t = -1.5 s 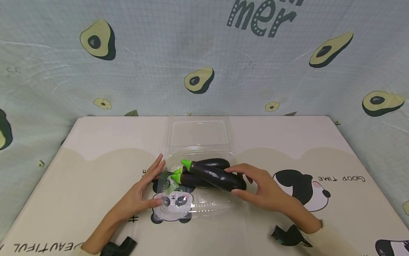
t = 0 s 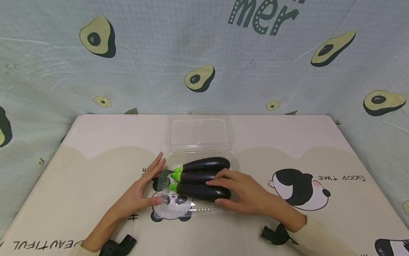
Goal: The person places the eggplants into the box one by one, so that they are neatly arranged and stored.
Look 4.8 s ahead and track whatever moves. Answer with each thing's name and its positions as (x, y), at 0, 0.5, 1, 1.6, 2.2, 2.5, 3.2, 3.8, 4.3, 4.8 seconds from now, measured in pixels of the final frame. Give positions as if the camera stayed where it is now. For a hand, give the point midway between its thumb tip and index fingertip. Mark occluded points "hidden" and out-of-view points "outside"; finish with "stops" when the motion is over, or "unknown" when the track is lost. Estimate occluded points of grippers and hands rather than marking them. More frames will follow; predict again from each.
right hand: (209, 194) (210, 193) (211, 193) (211, 195) (212, 188) (224, 163) (236, 130) (232, 128) (233, 126) (236, 122)

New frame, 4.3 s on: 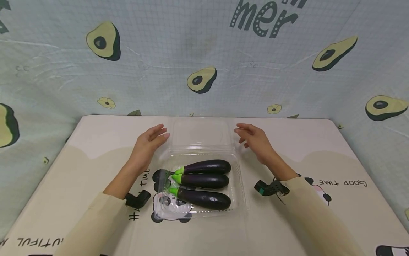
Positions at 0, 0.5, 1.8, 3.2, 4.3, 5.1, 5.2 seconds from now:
clear plastic box with hinged lid: (202, 167) (202, 162) (202, 163) (203, 178) (205, 182) stops
left hand: (163, 130) (159, 126) (151, 136) (149, 172) (157, 198) stops
right hand: (234, 128) (237, 125) (244, 134) (254, 166) (252, 184) (246, 191) (246, 191)

